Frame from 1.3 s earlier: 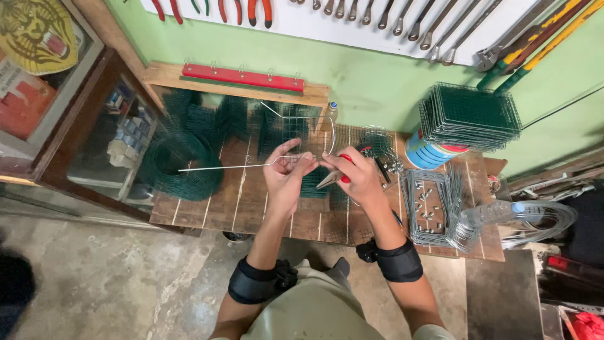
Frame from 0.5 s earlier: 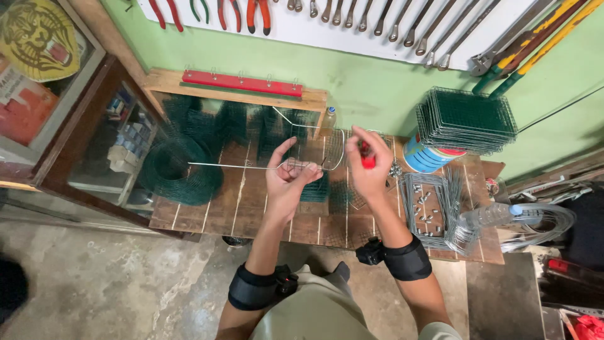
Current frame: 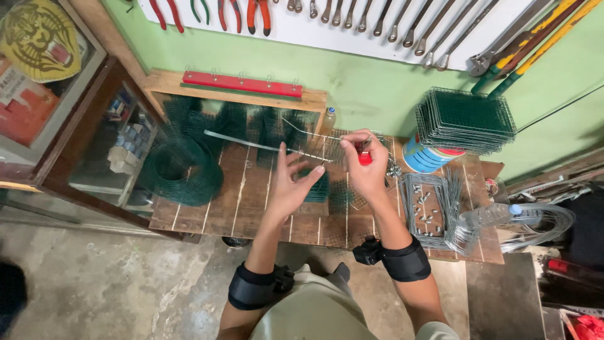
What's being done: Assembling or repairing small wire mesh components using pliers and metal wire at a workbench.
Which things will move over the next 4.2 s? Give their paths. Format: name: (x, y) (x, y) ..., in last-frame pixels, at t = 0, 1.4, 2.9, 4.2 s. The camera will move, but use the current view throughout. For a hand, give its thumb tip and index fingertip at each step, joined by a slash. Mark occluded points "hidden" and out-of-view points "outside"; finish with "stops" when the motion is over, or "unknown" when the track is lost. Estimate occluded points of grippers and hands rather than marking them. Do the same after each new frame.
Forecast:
red-handled needle-nose pliers: (364, 156) (346, 176) (324, 181) (323, 185)
bent wire frame with mesh piece: (316, 147) (307, 146) (304, 149) (302, 154)
left hand: (317, 169)/(281, 145) (317, 166)/(311, 153) (320, 163)/(311, 156) (319, 164)/(309, 162)
right hand: (344, 143)/(345, 144) (323, 172)/(335, 157) (331, 172)/(318, 180) (332, 173)/(323, 189)

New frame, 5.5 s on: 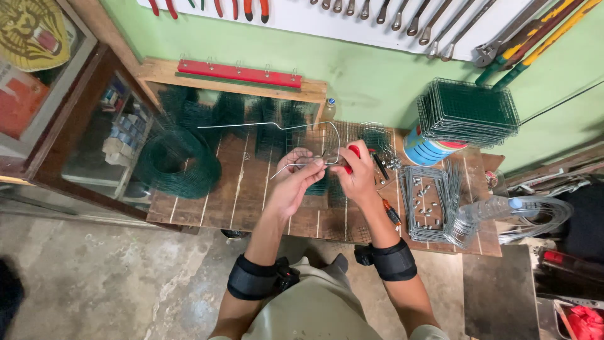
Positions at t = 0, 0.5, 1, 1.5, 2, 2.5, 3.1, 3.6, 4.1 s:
red-handled needle-nose pliers: (344, 163) (334, 169) (324, 172) (347, 166) (348, 166) (346, 172) (341, 178) (345, 178) (382, 174)
bent wire frame with mesh piece: (305, 144) (302, 144) (299, 148) (306, 145) (309, 148) (307, 143) (304, 153) (308, 154) (341, 147)
left hand: (316, 163)/(309, 153) (316, 161)/(305, 153) (317, 160)/(299, 167) (317, 163)/(310, 153) (318, 164)/(312, 146) (319, 163)/(307, 140) (318, 168)/(307, 155) (324, 170)/(314, 157) (346, 167)/(343, 149)
right hand: (329, 167)/(339, 150) (325, 165)/(330, 166) (326, 168)/(322, 181) (332, 173)/(338, 151) (332, 173)/(341, 155) (331, 173)/(340, 165) (327, 177)/(336, 172) (334, 176)/(342, 178) (368, 166)/(369, 167)

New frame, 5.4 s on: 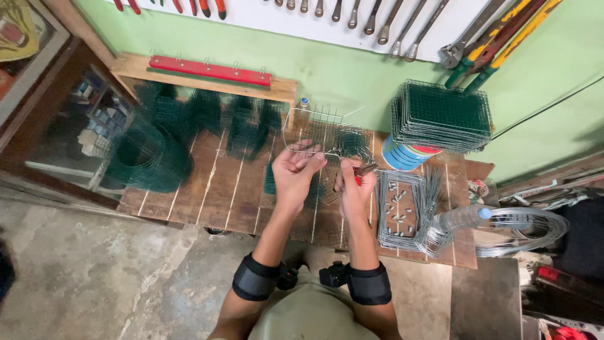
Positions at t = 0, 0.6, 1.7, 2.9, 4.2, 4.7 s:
red-handled needle-nose pliers: (359, 175) (349, 174) (350, 171) (355, 175) (348, 167) (345, 169)
bent wire frame with mesh piece: (316, 133) (314, 134) (308, 140) (313, 144) (306, 148) (308, 150)
left hand: (319, 155)/(312, 141) (323, 157)/(314, 148) (323, 157)/(313, 155) (332, 162)/(324, 158) (323, 156)/(315, 155) (325, 161)/(311, 158)
right hand: (345, 162)/(342, 162) (342, 162)/(334, 157) (340, 160)/(331, 156) (342, 161)/(341, 161) (335, 161)/(326, 171) (338, 164)/(337, 162)

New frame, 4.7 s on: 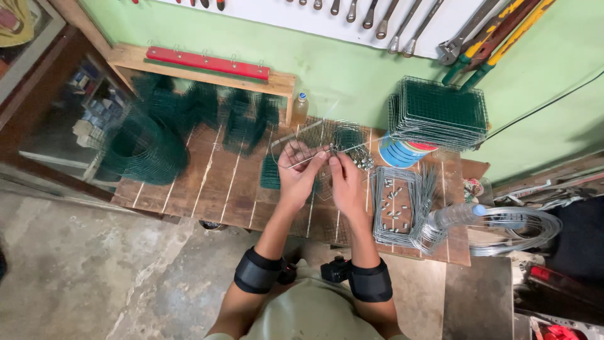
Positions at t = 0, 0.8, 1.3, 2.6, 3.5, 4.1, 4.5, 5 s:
red-handled needle-nose pliers: (341, 163) (350, 166) (352, 169) (348, 178) (365, 172) (346, 171) (343, 169) (342, 168)
bent wire frame with mesh piece: (304, 144) (305, 144) (312, 146) (310, 149) (331, 138) (337, 131) (337, 131) (340, 142)
left hand: (321, 155)/(307, 152) (324, 163)/(318, 155) (325, 166)/(319, 156) (331, 165)/(322, 157) (324, 161)/(318, 140) (324, 157)/(317, 149) (324, 158)/(317, 151) (328, 161)/(326, 154)
right hand: (333, 158)/(333, 157) (336, 166)/(348, 158) (337, 169)/(349, 162) (340, 170)/(346, 180) (361, 157)/(355, 156) (337, 168)/(340, 163) (336, 165)/(340, 169) (338, 164)/(332, 169)

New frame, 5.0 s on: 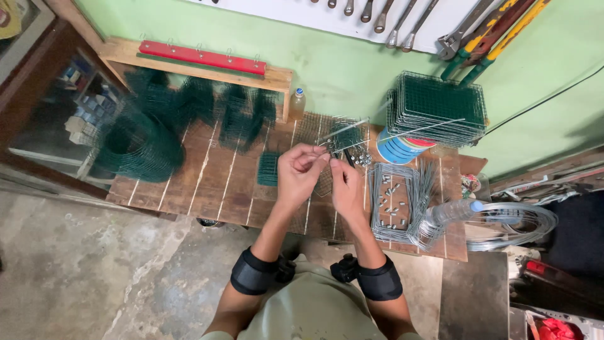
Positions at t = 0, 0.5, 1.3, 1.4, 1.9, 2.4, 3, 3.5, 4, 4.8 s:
red-handled needle-nose pliers: (339, 165) (341, 169) (346, 163) (346, 163) (347, 169) (345, 174) (350, 179) (352, 181) (355, 183) (354, 172)
bent wire frame with mesh piece: (337, 139) (332, 130) (335, 140) (334, 140) (338, 146) (338, 144) (342, 151) (347, 163) (353, 172) (360, 150)
left hand: (325, 158)/(323, 151) (318, 154)/(317, 145) (321, 159)/(323, 151) (321, 160)/(324, 152) (325, 166)/(327, 158) (327, 164)/(327, 158) (333, 166)/(332, 161) (336, 169)/(334, 166) (340, 169)/(341, 164) (343, 163)/(343, 155)
right hand: (334, 161)/(328, 166) (329, 164)/(335, 167) (330, 170)/(338, 152) (329, 171)/(337, 154) (330, 176)/(338, 160) (334, 174)/(345, 176) (339, 174)/(343, 170) (343, 180)/(345, 181) (348, 179)/(344, 183) (347, 170)/(342, 182)

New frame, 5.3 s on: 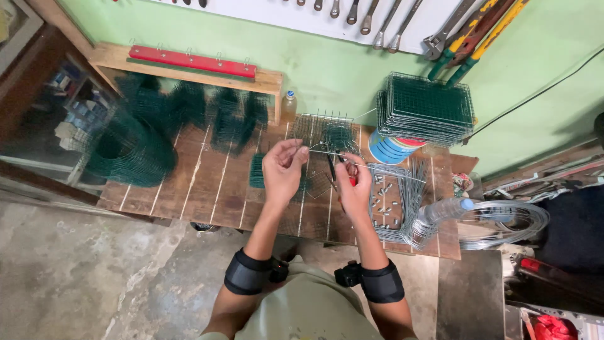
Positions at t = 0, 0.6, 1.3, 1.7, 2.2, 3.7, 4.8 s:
red-handled needle-nose pliers: (351, 174) (344, 170) (319, 158) (285, 158) (270, 148) (269, 154) (268, 162)
bent wire frame with mesh piece: (325, 135) (311, 135) (277, 127) (254, 115) (246, 116) (243, 130) (242, 132)
left hand: (304, 149)/(302, 143) (318, 165)/(313, 143) (283, 147)/(284, 135) (260, 136)/(262, 120) (254, 138)/(255, 122) (244, 153)/(248, 136) (244, 156)/(247, 138)
right hand: (339, 165)/(341, 157) (344, 156)/(335, 159) (308, 149)/(304, 152) (279, 150)/(273, 157) (264, 143)/(270, 148) (252, 154)/(262, 143) (252, 159)/(267, 162)

